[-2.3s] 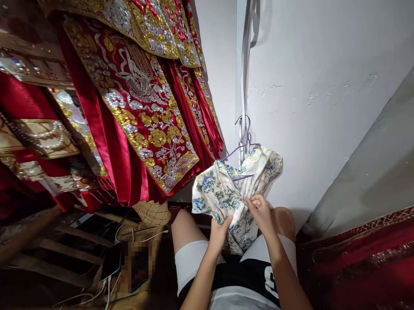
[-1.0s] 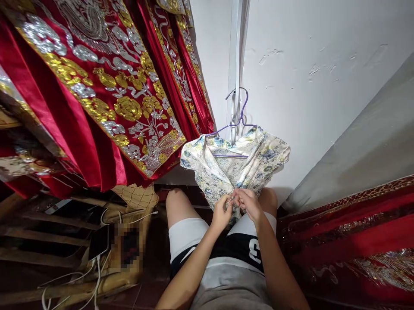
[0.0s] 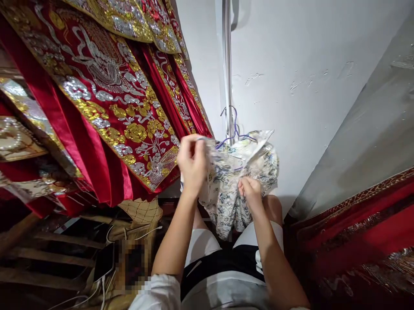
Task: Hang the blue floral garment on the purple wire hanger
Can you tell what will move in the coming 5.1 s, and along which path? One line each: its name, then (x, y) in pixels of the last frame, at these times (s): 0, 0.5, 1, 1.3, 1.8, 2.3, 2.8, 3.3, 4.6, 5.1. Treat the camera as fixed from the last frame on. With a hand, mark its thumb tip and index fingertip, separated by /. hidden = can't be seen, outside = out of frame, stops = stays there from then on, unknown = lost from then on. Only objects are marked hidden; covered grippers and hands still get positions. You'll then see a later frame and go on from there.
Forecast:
blue floral garment: (233, 183) (233, 190) (229, 211) (228, 213) (246, 220) (234, 209) (228, 196) (223, 203) (244, 181) (250, 180)
purple wire hanger: (232, 146) (232, 146) (232, 146) (232, 146) (232, 146) (232, 146) (232, 146) (238, 158) (234, 142) (232, 138)
left hand: (200, 144)/(202, 144) (198, 184)/(200, 185) (244, 204)/(251, 193) (226, 182)/(230, 174) (216, 207)/(206, 216) (204, 204)/(192, 213) (188, 163)/(192, 164) (197, 159)/(209, 149) (210, 153)/(210, 154) (217, 140)/(216, 146)
right hand: (240, 180)/(240, 188) (227, 202)/(232, 214) unknown

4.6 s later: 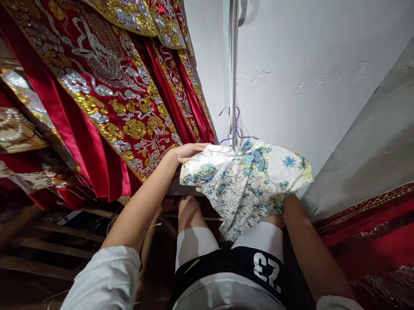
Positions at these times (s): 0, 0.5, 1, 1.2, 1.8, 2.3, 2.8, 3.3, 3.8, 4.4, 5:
blue floral garment: (245, 183) (250, 182) (244, 223) (206, 247) (203, 198) (217, 182) (220, 182) (229, 188) (218, 189) (232, 181) (230, 180)
purple wire hanger: (235, 142) (233, 138) (215, 168) (199, 190) (202, 154) (211, 138) (216, 139) (228, 151) stops
left hand: (210, 153)/(210, 153) (217, 140)/(216, 145) (229, 145)/(225, 150) (225, 160)/(223, 162) (185, 147)/(188, 145) (190, 180)/(187, 176) unknown

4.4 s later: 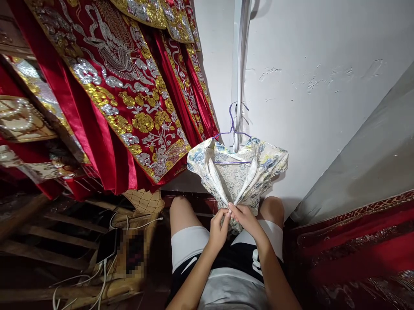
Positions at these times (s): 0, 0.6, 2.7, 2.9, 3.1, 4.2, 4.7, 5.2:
blue floral garment: (235, 179) (234, 177) (246, 200) (243, 214) (239, 220) (227, 195) (239, 184) (242, 184)
left hand: (230, 214)/(233, 218) (230, 213)/(231, 217) (237, 190)/(239, 194) (248, 196)/(250, 180) (239, 197)/(245, 188) (205, 153)/(208, 153) (195, 144)/(198, 146) (201, 138)/(203, 142)
right hand: (229, 204)/(233, 218) (231, 210)/(234, 220) (233, 192)/(232, 198) (242, 192)/(238, 194) (237, 196)/(236, 196) (254, 172)/(250, 169) (280, 157)/(279, 157) (282, 156)/(277, 156)

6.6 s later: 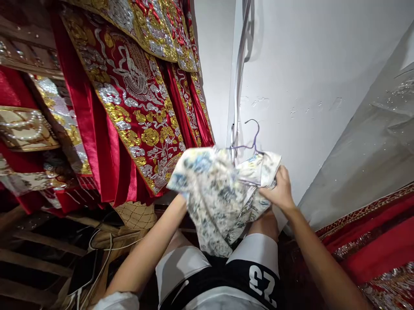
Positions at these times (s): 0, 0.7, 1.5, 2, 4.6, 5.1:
blue floral garment: (221, 195) (233, 192) (230, 189) (234, 188) (230, 217) (226, 229)
purple wire hanger: (252, 158) (234, 161) stops
left hand: (206, 168)/(215, 166) (227, 213)/(221, 204) (230, 229)/(224, 218) (234, 228)/(233, 235) (245, 214)/(244, 198) (218, 203)/(223, 208)
right hand: (256, 186)/(263, 168) (236, 206)/(236, 214) (230, 217)/(234, 232) (232, 221)/(234, 234) (241, 203)/(232, 205) (223, 201)/(221, 198)

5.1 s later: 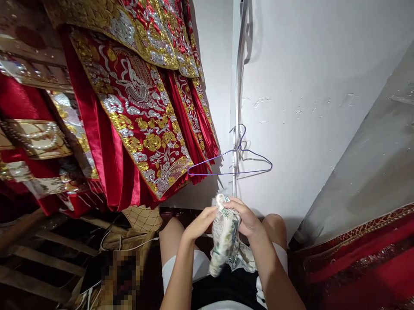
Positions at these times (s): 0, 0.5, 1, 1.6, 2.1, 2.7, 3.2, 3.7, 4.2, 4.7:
blue floral garment: (228, 237) (224, 219) (234, 215) (240, 210) (256, 212) (240, 201) (256, 192) (259, 261) (194, 242) (233, 199)
purple wire hanger: (234, 162) (234, 162) (234, 162) (243, 167) (239, 162) (236, 158) (246, 148) (244, 202) (213, 179) (233, 159)
left hand: (219, 209)/(226, 214) (197, 226)/(186, 230) (202, 183)/(200, 189) (206, 164)/(214, 164) (215, 164)/(211, 167) (209, 163)/(206, 164) (237, 141)/(238, 146) (243, 195)/(242, 196) (205, 157)/(218, 158) (199, 200)/(202, 198)
right hand: (224, 207)/(223, 203) (241, 181)/(239, 174) (258, 188)/(257, 190) (275, 203)/(278, 175) unknown

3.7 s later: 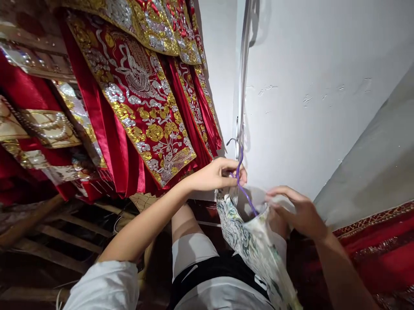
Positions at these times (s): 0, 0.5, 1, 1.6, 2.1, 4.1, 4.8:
blue floral garment: (256, 245) (195, 226) (234, 189) (224, 192) (237, 183) (252, 204) (229, 210)
purple wire hanger: (242, 189) (213, 169) (234, 150) (228, 153) stops
left hand: (242, 184)/(241, 185) (206, 146)/(219, 148) (201, 190)/(204, 188) (201, 202)/(200, 200) (231, 211)/(232, 215) (235, 204)/(237, 207) (213, 205)/(209, 210)
right hand: (270, 206)/(267, 190) (232, 176)/(233, 154) (253, 161)/(262, 141) (230, 198)/(231, 210) (230, 206)/(234, 218) (246, 192)/(231, 200) (250, 176)/(241, 162)

